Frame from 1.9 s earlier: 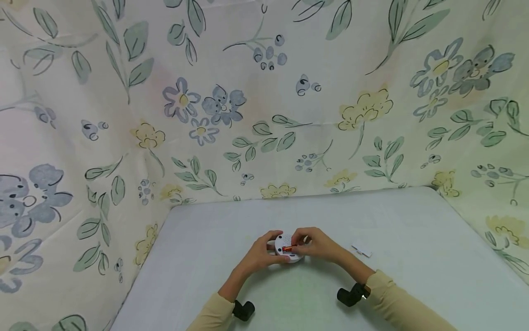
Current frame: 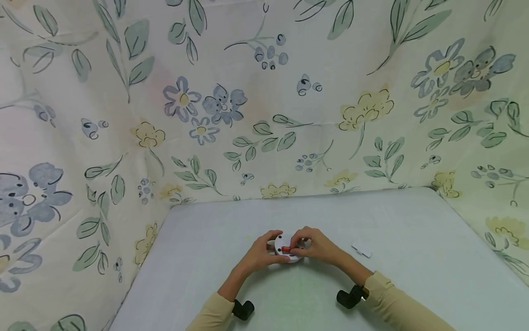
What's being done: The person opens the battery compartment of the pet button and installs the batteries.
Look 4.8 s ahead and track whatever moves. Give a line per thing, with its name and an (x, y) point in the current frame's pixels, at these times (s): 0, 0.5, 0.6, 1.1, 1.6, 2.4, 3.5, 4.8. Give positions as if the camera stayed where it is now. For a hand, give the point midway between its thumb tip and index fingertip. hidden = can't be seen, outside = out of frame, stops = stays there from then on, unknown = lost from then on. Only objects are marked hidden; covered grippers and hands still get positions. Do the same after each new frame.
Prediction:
right hand: (292, 252) (291, 253) (292, 252) (288, 256) (286, 259) (294, 255) (362, 244) (358, 250)

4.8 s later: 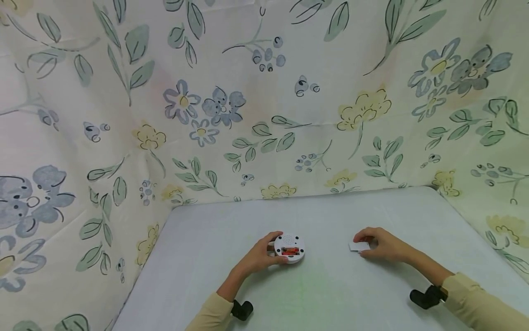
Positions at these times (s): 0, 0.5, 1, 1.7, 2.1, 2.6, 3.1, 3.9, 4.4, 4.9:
white battery cover: (359, 246) (339, 239) (316, 241) (291, 248) (289, 250) stops
right hand: (358, 250) (340, 243) (316, 244) (293, 254) (292, 258) (290, 257) (290, 245) (287, 245) (288, 247) (288, 250)

